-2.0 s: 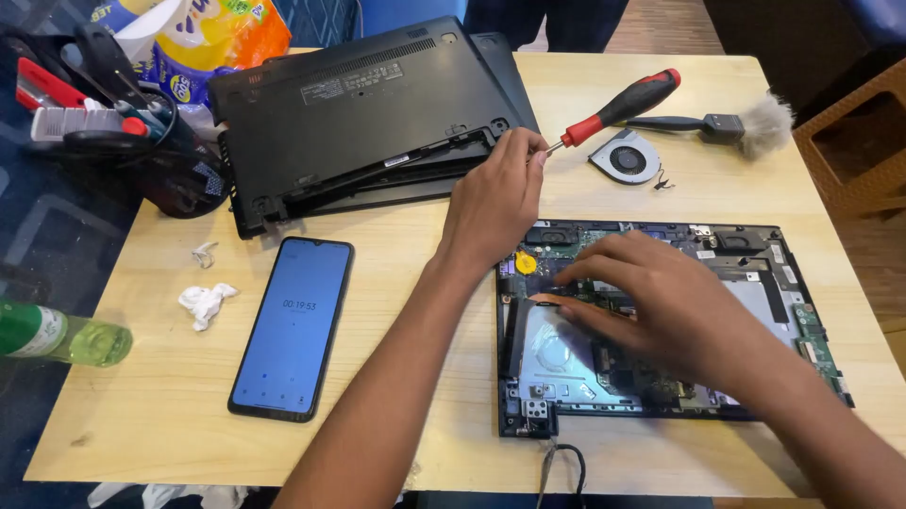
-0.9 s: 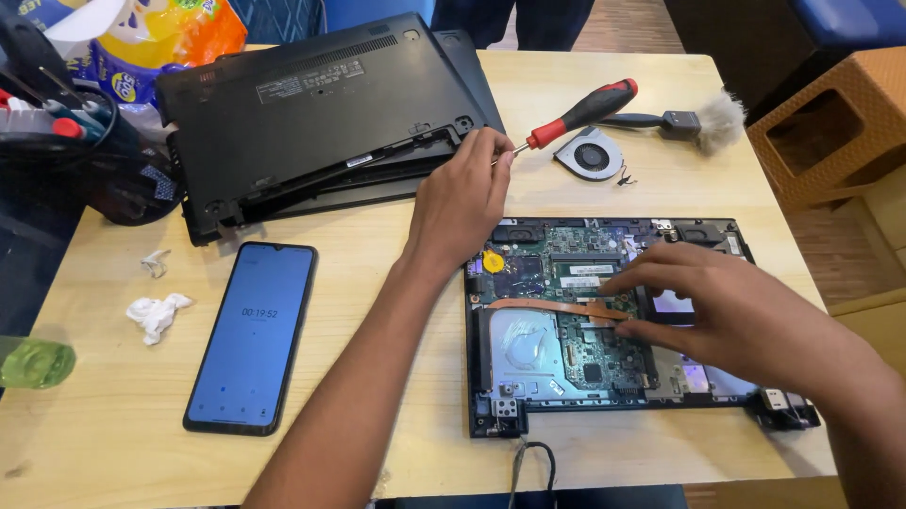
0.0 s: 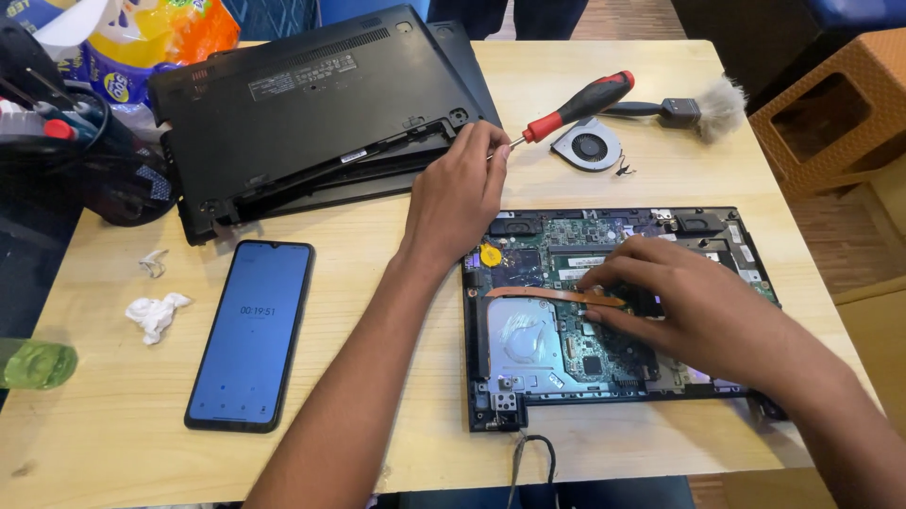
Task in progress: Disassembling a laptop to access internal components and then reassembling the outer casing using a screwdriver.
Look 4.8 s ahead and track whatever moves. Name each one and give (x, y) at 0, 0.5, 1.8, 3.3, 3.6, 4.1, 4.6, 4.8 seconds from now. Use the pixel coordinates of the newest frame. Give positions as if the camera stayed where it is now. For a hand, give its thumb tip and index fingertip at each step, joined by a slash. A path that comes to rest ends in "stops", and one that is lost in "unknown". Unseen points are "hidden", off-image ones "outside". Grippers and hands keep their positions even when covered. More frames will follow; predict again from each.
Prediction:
red and black screwdriver: (566, 113) (568, 116) (575, 84) stops
silver cooling fan: (589, 147) (589, 147) (589, 147) (525, 340) (531, 340) (530, 343) stops
copper heat pipe: (555, 294) (488, 295) stops
right hand: (590, 317)/(579, 294) (585, 324)/(573, 274) (580, 170)/(624, 109) (518, 384)/(495, 297) (526, 381)/(501, 279) (529, 384)/(492, 293) (519, 377)/(488, 314) (529, 381)/(493, 318)

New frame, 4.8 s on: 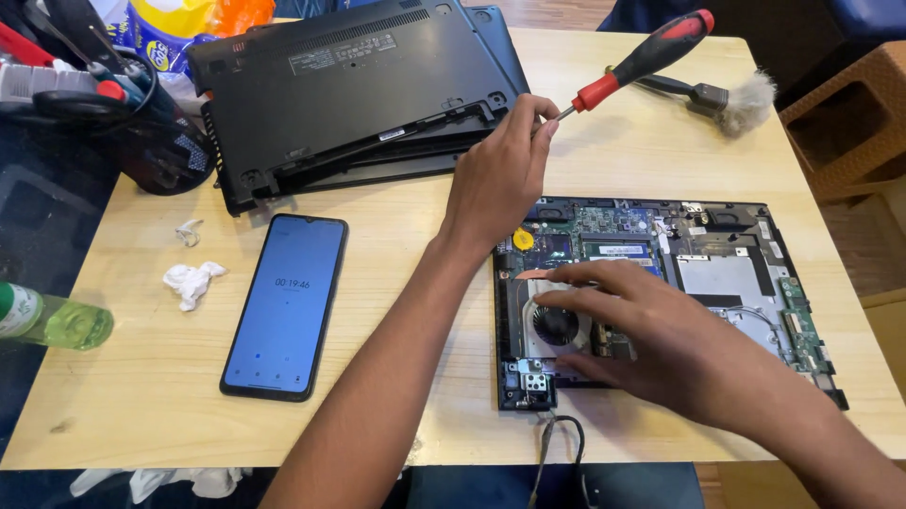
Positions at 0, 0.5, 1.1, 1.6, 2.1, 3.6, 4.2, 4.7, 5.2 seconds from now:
red and black screwdriver: (624, 72) (627, 87) (631, 96) (629, 97) stops
copper heat pipe: (534, 274) (534, 274) (534, 274) (584, 278) stops
right hand: (563, 362)/(531, 298) (589, 355)/(575, 300) (560, 408)/(529, 320) (661, 297)/(636, 269) (637, 305)/(620, 270) (630, 302)/(621, 267) (652, 313)/(640, 270) (662, 316)/(639, 276) (685, 248)/(680, 219)

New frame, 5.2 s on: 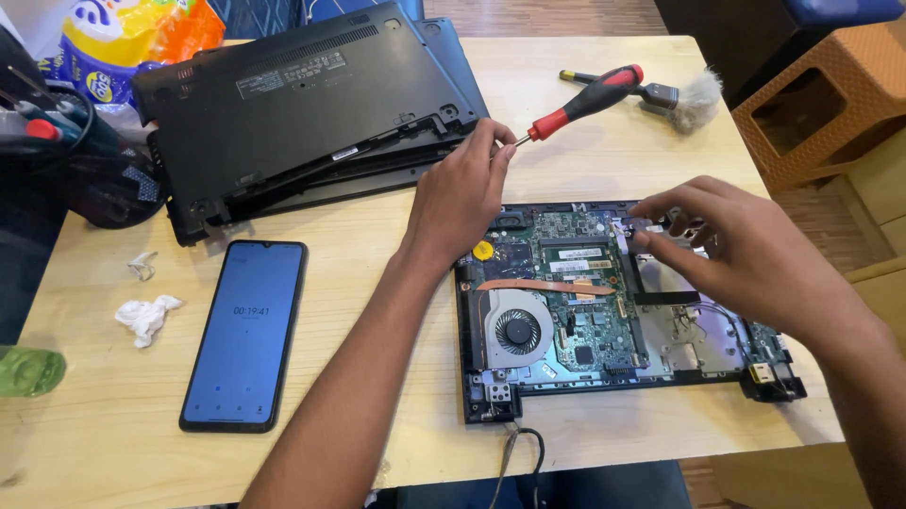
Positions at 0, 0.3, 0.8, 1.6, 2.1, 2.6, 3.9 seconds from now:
red and black screwdriver: (572, 110) (571, 111) (572, 114) (572, 115) (572, 117) (596, 128) (668, 147)
black vented Lenovo bottom cover: (297, 112) (297, 112) (297, 112) (297, 112) (297, 112) (297, 112) outside
left hand: (509, 150)/(507, 150) (509, 149)/(506, 151) (509, 148)/(506, 152) (509, 149)/(506, 151) (510, 150)/(507, 153) (533, 152)/(529, 150) unknown
right hand: (637, 248)/(632, 219) (558, 338)/(536, 274) (521, 374)/(493, 285) (510, 372)/(495, 278) (516, 347)/(497, 274) (570, 190)/(568, 107) (671, 160)/(664, 138)

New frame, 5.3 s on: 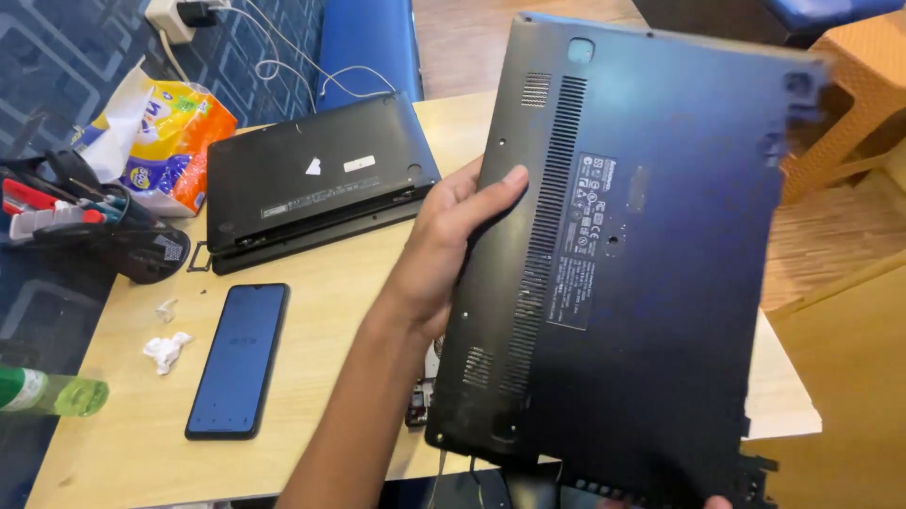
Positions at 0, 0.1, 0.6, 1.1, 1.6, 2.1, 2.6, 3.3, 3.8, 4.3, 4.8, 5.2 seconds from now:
black vented Lenovo bottom cover: (623, 262) (629, 254) (518, 287) (550, 290) (547, 292) (553, 293) (553, 299) (550, 312) (541, 308) (543, 310) (549, 311) (575, 297)
Lenovo laptop base with motherboard and loose cable: (420, 399) (420, 399) (420, 399) (420, 399) (420, 399) (420, 399) (420, 399) (420, 399) (420, 399) (420, 399) (505, 380) (538, 381)
left hand: (526, 180)/(549, 163) (521, 178)/(545, 158) (522, 187)/(553, 176) (575, 219)/(582, 202) (588, 225)/(568, 212) (580, 210)/(543, 230) (562, 228)/(561, 216) (575, 238)/(573, 221) (611, 277)/(601, 223) (569, 239)/(520, 227) (532, 195)/(501, 216) (522, 156)/(514, 159)

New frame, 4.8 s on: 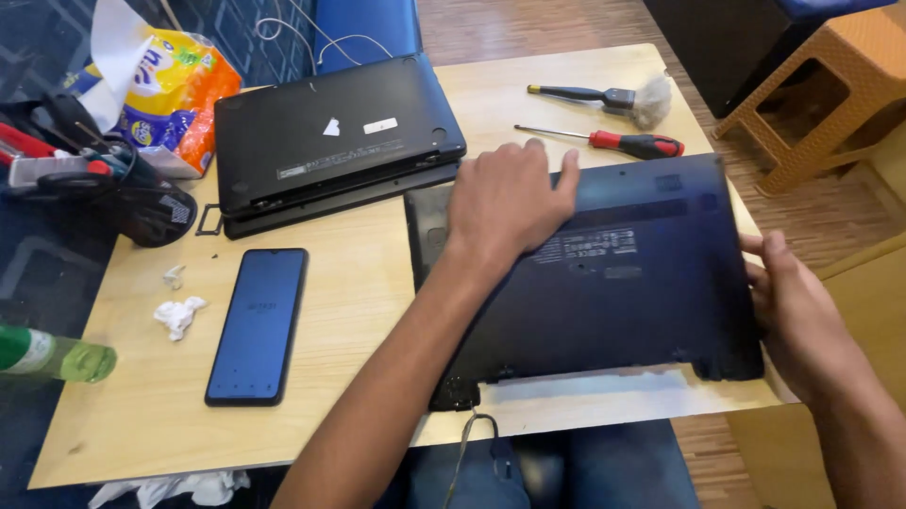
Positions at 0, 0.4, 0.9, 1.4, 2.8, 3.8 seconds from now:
black vented Lenovo bottom cover: (583, 276) (596, 268) (693, 226) (673, 219) (307, 105) (401, 128)
Lenovo laptop base with motherboard and loose cable: (583, 332) (591, 338) (655, 300) (642, 286) (319, 159) (377, 182)
black Asus laptop: (340, 174) (340, 174) (345, 152) (343, 52) outside (392, 8)
black Asus bottom cover with white stickers and silver lining: (337, 130) (337, 130) (343, 131) (344, 24) hidden hidden
left hand: (573, 155)/(533, 179) (567, 113)/(556, 117) (383, 202)/(356, 133) (327, 81)/(279, 70) outside outside
right hand: (758, 243)/(722, 240) (709, 267)/(706, 262) (790, 265)/(748, 251) (779, 258)/(744, 256) (394, 78)/(445, 89) (452, 171)/(459, 116)

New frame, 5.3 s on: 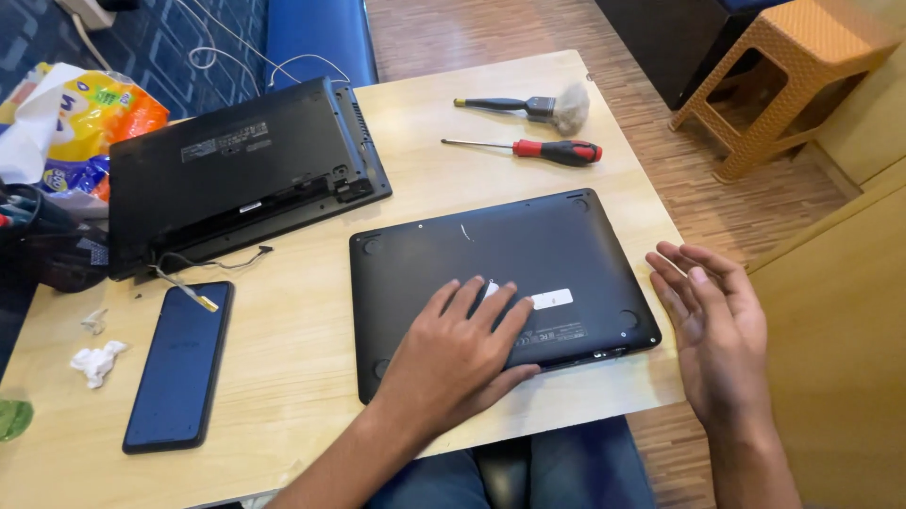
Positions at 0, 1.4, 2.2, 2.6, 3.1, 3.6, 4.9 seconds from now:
black Asus laptop: (503, 300) (497, 293) (489, 285) (489, 285) (489, 285) (489, 285) (484, 298)
black Asus bottom cover with white stickers and silver lining: (503, 286) (493, 165) (200, 119) (186, 130) (136, 97) (222, 150) (213, 154)
left hand: (539, 372)/(526, 304) (452, 194)/(445, 172) (35, 12)/(73, 58) (54, 104)/(96, 115) (80, 131)/(68, 130) (230, 144)/(205, 211) (442, 295)/(425, 234)
right hand: (694, 273)/(685, 256) (614, 312)/(622, 264) (619, 300)/(615, 274) (619, 300)/(620, 276) (617, 303)/(616, 281) (621, 304)/(619, 281) (616, 269)/(600, 262)

